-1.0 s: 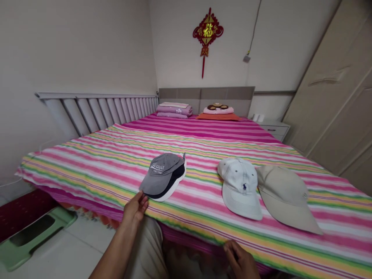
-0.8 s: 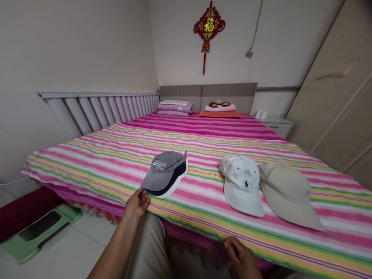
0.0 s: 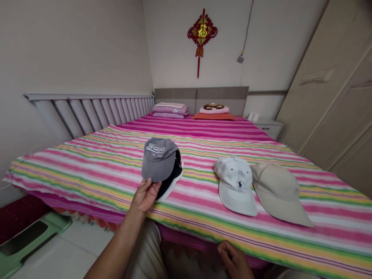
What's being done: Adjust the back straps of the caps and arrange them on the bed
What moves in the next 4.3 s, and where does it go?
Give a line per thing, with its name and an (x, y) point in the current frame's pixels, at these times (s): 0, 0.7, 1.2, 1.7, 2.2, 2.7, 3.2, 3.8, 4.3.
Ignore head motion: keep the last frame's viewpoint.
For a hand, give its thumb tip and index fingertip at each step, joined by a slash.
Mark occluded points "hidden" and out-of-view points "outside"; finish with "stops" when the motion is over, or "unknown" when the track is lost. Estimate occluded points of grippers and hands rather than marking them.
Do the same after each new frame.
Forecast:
gray cap with white lettering: (159, 159) (217, 216) (218, 239) (218, 233) (223, 252) (225, 272) outside (224, 275) (224, 275)
left hand: (153, 180)/(149, 175) (183, 239)/(190, 229) (181, 208)/(182, 214) (179, 196)/(181, 199) (187, 208)/(190, 204) (199, 219)/(204, 219) (212, 223)/(212, 224) (227, 232)/(225, 229) (228, 233)/(224, 228)
right hand: (218, 245)/(222, 257) (247, 202)/(229, 201) (251, 223)/(227, 218) (265, 215)/(247, 212) (271, 231)/(256, 223) (277, 251)/(258, 241) (280, 259)/(263, 260) (238, 223)/(237, 232) (234, 227)/(235, 242)

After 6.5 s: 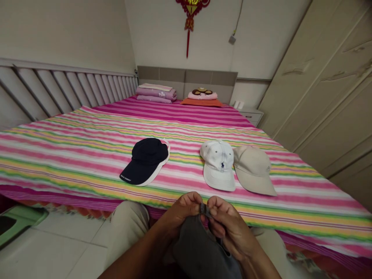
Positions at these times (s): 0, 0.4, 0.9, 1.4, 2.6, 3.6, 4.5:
gray cap with white lettering: (202, 251) (202, 250) (202, 247) (201, 246) (205, 249) (206, 255) (191, 251)
left hand: (201, 208)/(201, 205) (202, 210)/(204, 206) (205, 211)/(204, 207) (209, 214)/(205, 212) (206, 218)/(202, 215) (207, 221)/(203, 219) (207, 212)/(200, 211)
right hand: (209, 207)/(210, 209) (210, 207)/(210, 208) (206, 211)/(210, 208) (220, 205)/(216, 209) (210, 211)/(214, 214) (209, 216)/(213, 215) (201, 222)/(196, 225)

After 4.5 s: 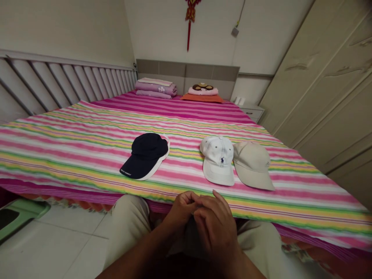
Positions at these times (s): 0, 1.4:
gray cap with white lettering: (191, 240) (204, 247)
left hand: (206, 205)/(199, 204) (198, 211)/(202, 207)
right hand: (200, 214)/(195, 216) (208, 207)/(211, 214)

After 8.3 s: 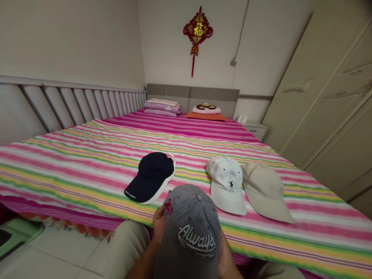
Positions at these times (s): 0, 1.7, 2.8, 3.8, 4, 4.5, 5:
gray cap with white lettering: (189, 231) hidden (191, 176) stops
dark navy cap: (151, 176) (151, 176) hidden (121, 170) stops
white CK cap: (163, 187) hidden hidden (136, 178) (137, 177) stops
right hand: (209, 217)/(195, 218) (207, 144)/(206, 145) (210, 220)/(210, 226) (211, 220)/(210, 227) (211, 220)/(210, 226) (215, 218)/(214, 224) (236, 208)/(237, 210)

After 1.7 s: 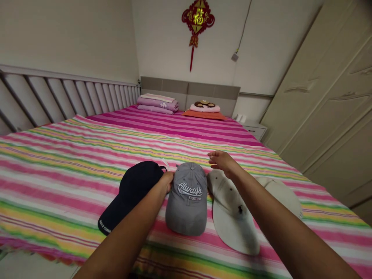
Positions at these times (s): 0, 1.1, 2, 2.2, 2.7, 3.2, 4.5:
dark navy cap: (133, 191) hidden (95, 190) (95, 191) (95, 190) (95, 192) (95, 192)
white cap with polo logo: (231, 211) (231, 211) (231, 211) (231, 211) (231, 211) (237, 208) (240, 207)
right hand: (210, 154)/(208, 155) (215, 265)/(213, 273) (216, 266)/(215, 274) (216, 267)/(215, 274) (222, 268)/(220, 272) (248, 245)/(249, 248) (247, 241)/(253, 245)

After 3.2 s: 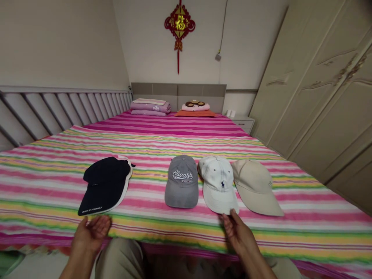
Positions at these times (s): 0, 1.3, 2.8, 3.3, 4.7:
dark navy cap: (105, 184) (105, 184) (105, 183) (98, 172) (199, 266)
left hand: (96, 218)/(100, 216) (179, 200)/(175, 202) (87, 217)/(86, 216) (90, 194)/(88, 190) unknown
right hand: (229, 209)/(229, 211) (229, 207)/(233, 209) (225, 228)/(227, 225) (225, 228)/(228, 225) (222, 246)/(213, 225)

